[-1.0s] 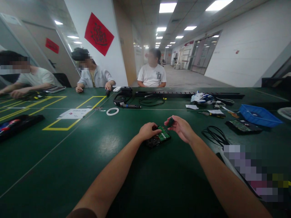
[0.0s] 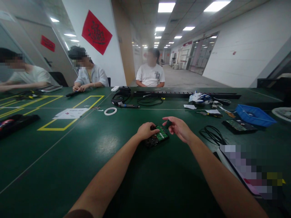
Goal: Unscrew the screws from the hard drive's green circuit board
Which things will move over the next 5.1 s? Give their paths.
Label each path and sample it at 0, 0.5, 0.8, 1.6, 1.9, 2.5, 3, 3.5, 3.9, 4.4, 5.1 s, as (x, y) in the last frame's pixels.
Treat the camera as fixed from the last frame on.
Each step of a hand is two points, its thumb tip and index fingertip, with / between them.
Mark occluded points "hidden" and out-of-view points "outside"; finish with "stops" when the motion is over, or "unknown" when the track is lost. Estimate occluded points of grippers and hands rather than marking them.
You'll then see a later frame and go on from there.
left hand: (159, 130)/(156, 127) (159, 134)/(159, 126) (159, 138)/(160, 132) (160, 145)/(160, 134) stops
right hand: (169, 118)/(164, 118) (169, 118)/(165, 120) (172, 116)/(166, 119) (173, 115)/(173, 118) (172, 116)/(170, 117) (171, 116)/(167, 118) stops

